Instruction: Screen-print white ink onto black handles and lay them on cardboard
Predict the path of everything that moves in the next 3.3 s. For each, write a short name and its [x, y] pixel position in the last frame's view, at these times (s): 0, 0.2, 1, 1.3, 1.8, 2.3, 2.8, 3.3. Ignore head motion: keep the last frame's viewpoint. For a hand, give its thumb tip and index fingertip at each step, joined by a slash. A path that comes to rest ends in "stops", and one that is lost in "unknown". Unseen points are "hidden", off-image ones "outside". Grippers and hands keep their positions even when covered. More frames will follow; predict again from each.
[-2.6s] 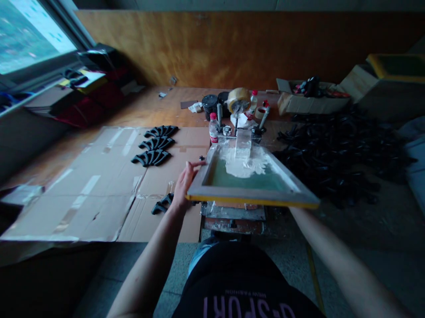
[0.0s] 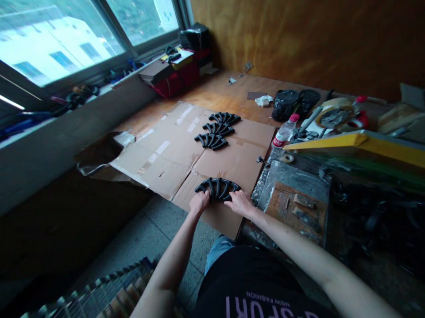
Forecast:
yellow-edged printing screen: [365, 159] [365, 159] [365, 159] [365, 159] [365, 159] [365, 159] [365, 159] [325, 201]
bunch of black handles: [214, 188] [215, 184] [202, 153] stops
black curved handle: [233, 189] [234, 189] [216, 158] [219, 160] stops
black curved handle: hidden hidden hidden hidden hidden [418, 243] [315, 215] hidden
left hand: [212, 189]/[211, 194] [211, 185]/[207, 189] [211, 165]/[206, 159] [222, 179]/[214, 169] [232, 197]/[227, 189] [240, 193]/[236, 187] [283, 168]/[279, 164] [296, 170]/[292, 176]
right hand: [226, 203]/[231, 198] [227, 203]/[229, 195] [252, 198]/[250, 192] [357, 216]/[350, 208] [370, 232]/[358, 221] [366, 228]/[369, 221] [286, 213]/[292, 204] [377, 208]/[365, 198]

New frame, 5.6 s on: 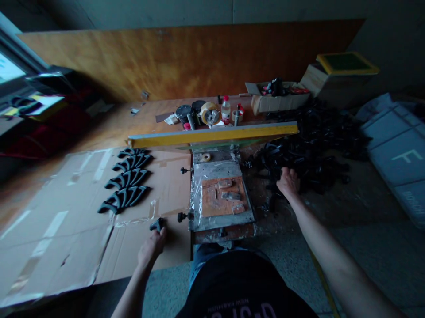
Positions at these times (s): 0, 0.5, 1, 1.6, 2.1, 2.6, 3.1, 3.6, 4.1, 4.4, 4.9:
yellow-edged printing screen: [216, 139] [216, 139] [219, 190] [220, 190] [222, 191] [226, 138] [221, 137] [221, 137] [224, 187] [222, 191] [221, 191]
small clear squeegee: [221, 129] [221, 129] [221, 129] [221, 192] [217, 170] hidden hidden hidden [221, 154] [221, 169] [224, 192]
black curved handle: hidden [232, 183] hidden hidden hidden [223, 190] [188, 211] [149, 236] stops
black curved handle: hidden hidden hidden hidden hidden hidden [251, 166] [222, 190] hidden hidden hidden
right hand: [282, 176]/[283, 171] [251, 181]/[243, 177] unknown

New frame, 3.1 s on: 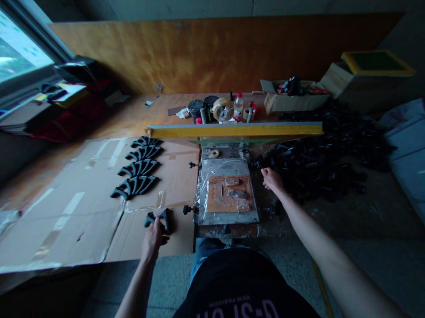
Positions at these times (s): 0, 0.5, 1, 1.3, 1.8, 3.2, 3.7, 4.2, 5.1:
yellow-edged printing screen: [231, 135] [231, 135] [231, 185] [228, 189] [228, 189] [230, 136] [230, 136] [230, 185] [228, 189]
small clear squeegee: hidden hidden [231, 152] [230, 167] [230, 190] hidden hidden [230, 152] [231, 192]
black curved handle: [196, 204] [156, 224] stops
black curved handle: [261, 166] [230, 188] hidden hidden hidden hidden [146, 229] stops
right hand: [259, 172]/[259, 176] [241, 188]/[233, 185] [254, 170]/[251, 165] [228, 172]/[228, 166] [232, 194]/[228, 196] [281, 180]/[276, 177] [246, 185]/[239, 181] [256, 167]/[252, 161] [229, 195]/[227, 195]

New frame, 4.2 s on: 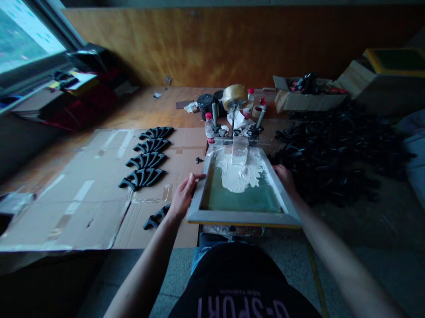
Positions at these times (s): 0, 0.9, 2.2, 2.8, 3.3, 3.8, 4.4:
yellow-edged printing screen: [240, 184] [236, 187] [250, 135] [250, 135] [237, 188] stops
small clear squeegee: [240, 150] [239, 191] hidden hidden [239, 159] [242, 187] [236, 159]
black curved handle: hidden hidden [138, 235] [143, 230] [147, 226] stops
left hand: [195, 174]/[204, 173] [208, 191]/[207, 187] [149, 225]/[158, 230] [178, 154]/[186, 154] [203, 188]/[204, 182] [208, 192]/[207, 187] [207, 190]/[205, 183]
right hand: [266, 166]/[262, 160] [237, 193]/[234, 193] [285, 179]/[286, 181] [239, 189]/[232, 187] [263, 159]/[263, 148] [241, 194]/[242, 196] [232, 164]/[229, 150]

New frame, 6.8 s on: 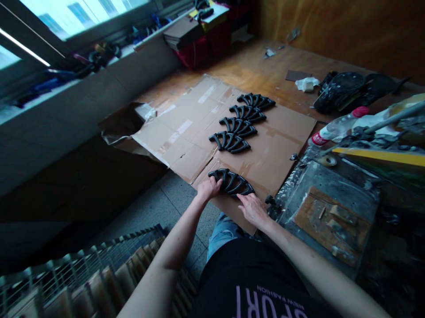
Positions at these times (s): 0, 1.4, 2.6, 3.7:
yellow-edged printing screen: [392, 164] [392, 164] outside [344, 226]
small clear squeegee: hidden hidden outside [388, 245]
black curved handle: [242, 185] [233, 169] [278, 190] [278, 190]
black curved handle: [234, 183] [228, 166] [273, 188] [273, 188]
black curved handle: [228, 180] [222, 164] [267, 186] [267, 186]
black curved handle: [223, 178] [215, 162] [264, 186] [264, 186]
black curved handle: [214, 176] [208, 161] [259, 186] [259, 186]
left hand: [221, 181]/[214, 183] [243, 184]/[236, 173] [402, 157]/[382, 166] [313, 208]/[301, 196]
right hand: [241, 207]/[238, 196] [399, 263]/[380, 247] [348, 234]/[337, 221] [366, 244]/[352, 238]

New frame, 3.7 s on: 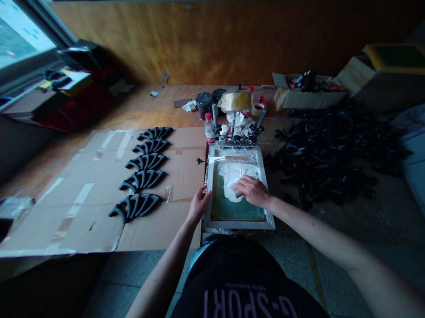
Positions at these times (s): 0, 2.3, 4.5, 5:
yellow-edged printing screen: [238, 188] [240, 188] [251, 135] [251, 135]
small clear squeegee: [238, 187] [241, 158] stops
black curved handle: hidden hidden [169, 208] [173, 219]
black curved handle: hidden hidden [281, 209] [240, 187]
left hand: [211, 191]/[210, 187] [200, 181]/[207, 179] [185, 205]/[186, 212] [186, 180]/[187, 183]
right hand: [244, 192]/[239, 194] [269, 162]/[266, 156] [275, 197]/[279, 204] [247, 187]/[241, 184]

